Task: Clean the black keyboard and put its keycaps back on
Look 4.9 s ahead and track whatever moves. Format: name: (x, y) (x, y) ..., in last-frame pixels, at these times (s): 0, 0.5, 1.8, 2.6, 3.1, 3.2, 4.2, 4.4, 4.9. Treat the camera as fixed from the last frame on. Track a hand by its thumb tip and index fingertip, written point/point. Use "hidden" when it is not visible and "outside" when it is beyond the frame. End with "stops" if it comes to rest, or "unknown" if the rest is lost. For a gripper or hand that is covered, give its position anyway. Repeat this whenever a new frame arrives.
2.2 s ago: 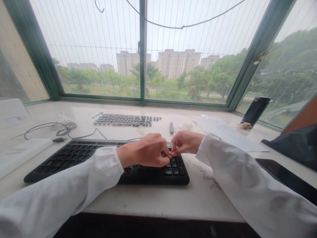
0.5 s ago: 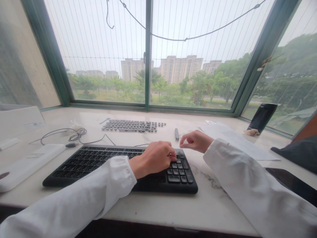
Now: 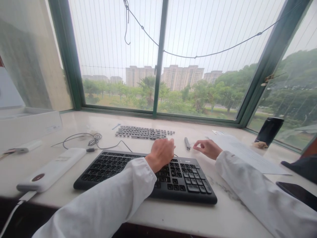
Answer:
small black keycap: hidden (170, 133) (188, 159) (192, 170) (191, 170) (191, 170) (191, 169) (190, 169) (191, 166)
left hand: (175, 147)/(170, 147) (175, 147)/(168, 151) (182, 151)/(177, 152) (189, 169)/(189, 172) (189, 171)/(186, 172) (189, 171)/(185, 172) (190, 171)/(183, 174) (189, 171)/(179, 174) (190, 167)/(177, 172)
right hand: (193, 147)/(194, 148) (174, 133)/(173, 132) (190, 159)/(191, 159) (195, 171)/(194, 172) (192, 170)/(190, 169) (192, 170)/(190, 170) (191, 172)/(191, 170) (191, 171)/(191, 170) (191, 165)/(191, 166)

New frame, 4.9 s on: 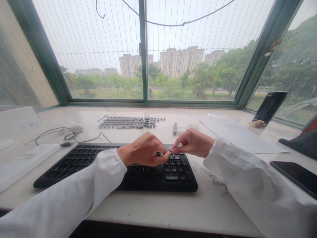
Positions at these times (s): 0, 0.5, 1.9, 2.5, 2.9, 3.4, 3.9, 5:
small black keycap: (171, 153) hidden hidden hidden hidden (162, 161) stops
small black keycap: hidden hidden hidden hidden hidden hidden (157, 120) (167, 138)
left hand: (169, 154)/(156, 160) (170, 153)/(173, 157) (168, 151)/(173, 156) (169, 150)/(173, 155) (170, 152)/(173, 156) (154, 136)/(155, 138) (153, 134)/(149, 136) (156, 130)/(150, 136)
right hand: (173, 152)/(174, 152) (174, 144)/(175, 144) (175, 143)/(176, 144) (175, 143)/(176, 144) (176, 142)/(178, 144) (176, 135)/(180, 137) (161, 120)/(161, 119) (168, 140)/(171, 140)

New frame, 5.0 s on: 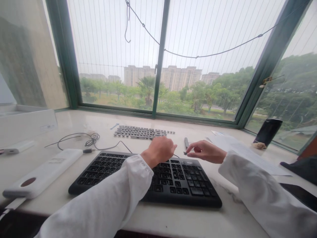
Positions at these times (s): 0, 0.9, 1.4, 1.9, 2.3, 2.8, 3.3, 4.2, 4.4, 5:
small black keycap: (185, 153) (187, 168) (187, 169) stops
left hand: (177, 145)/(169, 150) (191, 169)/(184, 167) (190, 172)/(186, 170) (190, 174)/(186, 170) (190, 174)/(185, 170) (189, 174)/(185, 171) (189, 175)/(185, 171) (191, 172)/(188, 174) (190, 172)/(187, 175) (191, 173)/(184, 176)
right hand: (188, 155)/(188, 155) (190, 171)/(187, 168) (189, 171)/(187, 169) (190, 173)/(188, 171) (189, 174)/(188, 171) (189, 174)/(188, 172) (188, 175)/(191, 172) (189, 173)/(190, 174) (190, 171)/(191, 174) (187, 173)/(189, 172)

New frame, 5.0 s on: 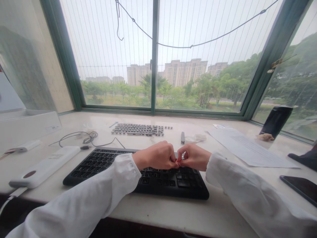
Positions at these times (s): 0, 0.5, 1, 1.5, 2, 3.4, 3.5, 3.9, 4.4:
small black keycap: (166, 128) (166, 128) (166, 128) (166, 128) (166, 128) (168, 131) (171, 140) (176, 156) (175, 158)
left hand: (179, 166)/(172, 168) (177, 160)/(178, 161) (176, 161)/(179, 164) (172, 155)/(175, 157) (165, 146)/(159, 148) (163, 143)/(159, 144) (163, 142)/(159, 144) (170, 144)/(161, 150) (174, 150)/(168, 155)
right hand: (177, 166)/(179, 165) (180, 151)/(181, 152) (180, 151)/(181, 151) (183, 145)/(184, 147) (185, 139)/(186, 142) (168, 132)/(169, 132) (170, 140)/(172, 140) (176, 157)/(176, 155) (175, 161)/(176, 158)

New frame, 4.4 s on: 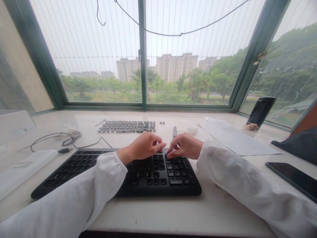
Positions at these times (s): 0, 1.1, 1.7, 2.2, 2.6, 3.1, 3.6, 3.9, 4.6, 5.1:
left hand: (166, 146)/(160, 152) (163, 154)/(166, 157) (169, 156)/(166, 155) (169, 156)/(164, 158) (169, 157)/(163, 158) (169, 157)/(161, 159) (168, 156)/(163, 158) (167, 155)/(164, 158) (170, 156)/(166, 155) (168, 157)/(167, 155)

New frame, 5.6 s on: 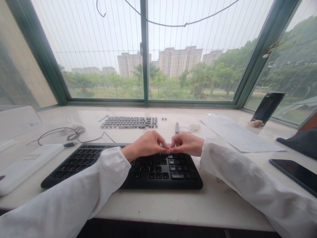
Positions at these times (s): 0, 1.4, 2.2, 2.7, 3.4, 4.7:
left hand: (171, 153)/(168, 151) (170, 154)/(166, 151) (170, 152)/(167, 150) (171, 152)/(167, 149) (170, 152)/(167, 150) (172, 142)/(169, 145)
right hand: (169, 153)/(172, 151) (169, 152)/(173, 150) (168, 152)/(174, 149) (166, 151)/(173, 149) (166, 152)/(172, 150) (173, 142)/(174, 143)

